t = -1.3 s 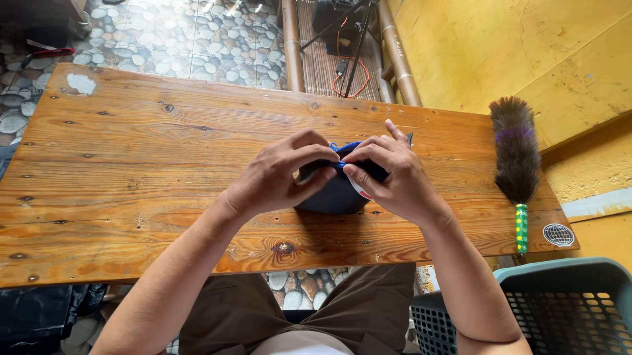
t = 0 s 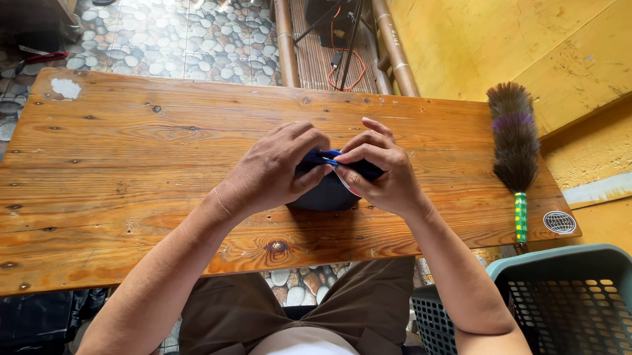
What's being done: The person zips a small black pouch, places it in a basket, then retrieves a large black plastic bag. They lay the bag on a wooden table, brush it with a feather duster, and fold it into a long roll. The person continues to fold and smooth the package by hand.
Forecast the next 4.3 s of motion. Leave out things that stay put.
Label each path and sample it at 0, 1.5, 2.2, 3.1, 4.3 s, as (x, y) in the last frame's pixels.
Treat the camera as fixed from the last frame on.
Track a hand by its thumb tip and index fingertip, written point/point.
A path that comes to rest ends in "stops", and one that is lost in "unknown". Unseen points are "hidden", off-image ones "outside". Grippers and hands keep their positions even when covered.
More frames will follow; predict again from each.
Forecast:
left hand: (325, 167)/(325, 152) (306, 160)/(314, 147) (295, 145)/(306, 147) (292, 151)/(306, 159) (324, 168)/(322, 147)

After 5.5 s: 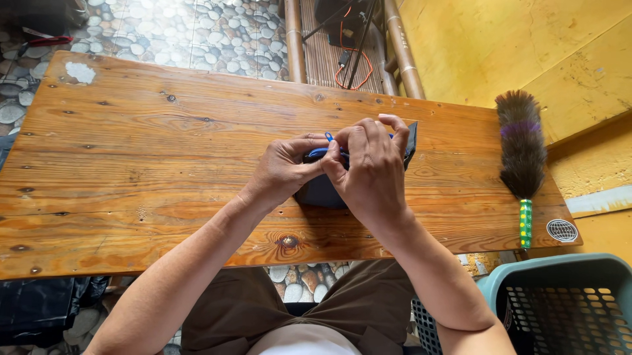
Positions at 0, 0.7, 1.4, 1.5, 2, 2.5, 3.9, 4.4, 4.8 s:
small black pouch with blue zipper: (331, 179) (337, 176) (342, 175) (342, 175) (341, 177) (338, 179) (342, 172) stops
left hand: (338, 159)/(338, 145) (341, 158)/(342, 138) (347, 167)/(343, 149) (346, 164)/(342, 148) (349, 163)/(347, 145) (349, 164)/(347, 149) (355, 167)/(365, 147) (356, 174)/(360, 152) (357, 171)/(355, 155)
right hand: (337, 142)/(339, 145) (353, 166)/(363, 153) (352, 166)/(358, 162) (355, 165)/(359, 160) (356, 156)/(361, 142) (351, 155)/(350, 147) (372, 162)/(363, 144) (370, 173)/(362, 164) (372, 172)/(376, 156)

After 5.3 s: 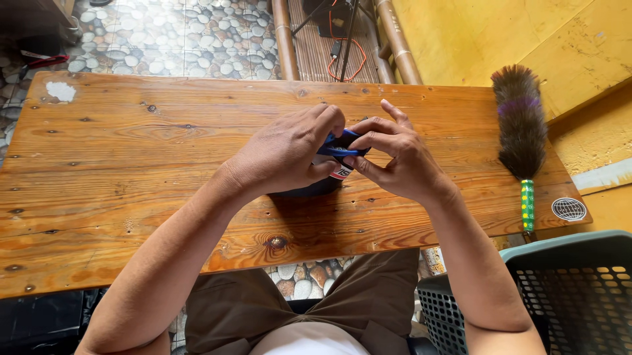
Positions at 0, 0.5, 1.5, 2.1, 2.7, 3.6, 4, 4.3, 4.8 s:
left hand: (331, 169)/(333, 138) (332, 160)/(335, 137) (336, 162)/(333, 156) (330, 160)/(326, 144) (328, 158)/(324, 139) (325, 155)/(320, 151) stops
right hand: (346, 160)/(350, 156) (349, 155)/(357, 136) (347, 152)/(349, 125) (345, 151)/(344, 143) (340, 151)/(339, 143) (324, 151)/(333, 152) (323, 156)/(331, 153) (328, 149)/(336, 151) (322, 148)/(333, 149)

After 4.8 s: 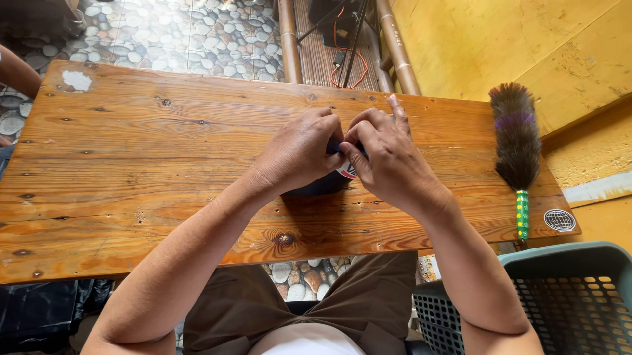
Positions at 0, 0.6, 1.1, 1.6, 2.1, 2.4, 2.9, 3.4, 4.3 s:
small black pouch with blue zipper: (326, 171) (324, 171) (323, 171) (322, 167) (323, 166) (324, 165) (323, 161) stops
left hand: (339, 155)/(337, 146) (340, 157)/(336, 146) (344, 154)/(336, 146) (337, 154)/(332, 140) (337, 153)/(331, 139) (337, 155)/(333, 140) (353, 156)/(352, 138) (357, 146)/(354, 135) (360, 144)/(356, 133)
right hand: (339, 147)/(350, 149) (344, 151)/(350, 153) (348, 143)/(357, 147) (376, 141)/(380, 144) (369, 159)/(370, 138) (370, 154)/(369, 139) (359, 151)/(367, 140) (377, 132)/(369, 132) (374, 130)/(376, 102)

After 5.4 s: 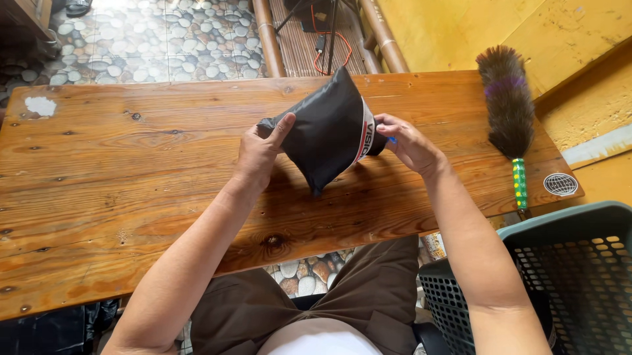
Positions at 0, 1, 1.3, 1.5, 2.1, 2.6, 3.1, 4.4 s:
small black pouch with blue zipper: (324, 130) (313, 146) (313, 147) (311, 148) (315, 148) (322, 152) (341, 129) (336, 140)
feather duster with green and yellow handle: (510, 117) (510, 115) (468, 111) (329, 158) (419, 119) (455, 98) (465, 112) (399, 119)
left hand: (289, 117)/(284, 127) (274, 116)/(276, 106) (274, 116)/(265, 113) (271, 128)/(263, 118) (278, 115)/(259, 116) (300, 125)/(290, 135) (314, 135)/(298, 97) (306, 129)/(285, 116)
right hand: (378, 125)/(365, 121) (507, 155)/(531, 155) (474, 147)/(486, 135) (400, 221)/(371, 181) (447, 167)/(445, 147) (455, 143)/(487, 108) (353, 157)/(359, 114) (451, 171)/(436, 140)

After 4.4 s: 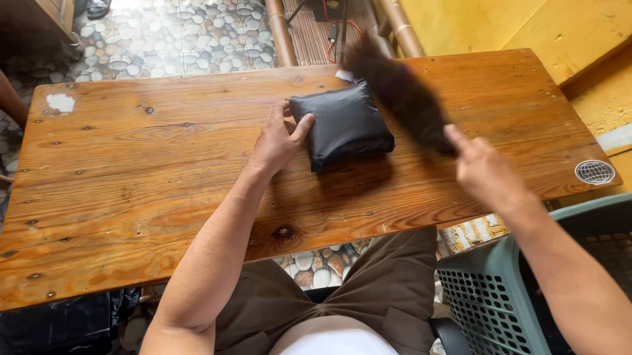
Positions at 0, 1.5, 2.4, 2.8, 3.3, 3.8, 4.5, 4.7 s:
small black pouch with blue zipper: (342, 126) (470, 164) outside outside outside outside hidden hidden
feather duster with green and yellow handle: (410, 104) (495, 119) (495, 119) (495, 119) (495, 119) (495, 119) hidden hidden
left hand: (312, 117)/(291, 105) (415, 146)/(422, 150) (588, 349)/(572, 322) outside/(590, 340) outside outside outside (128, 349)/(102, 336)
right hand: (466, 158)/(449, 125) (480, 141)/(475, 121) outside outside/(541, 339) (546, 350)/(548, 343) (503, 174)/(508, 162) (165, 285)/(152, 256) (161, 318)/(115, 293)

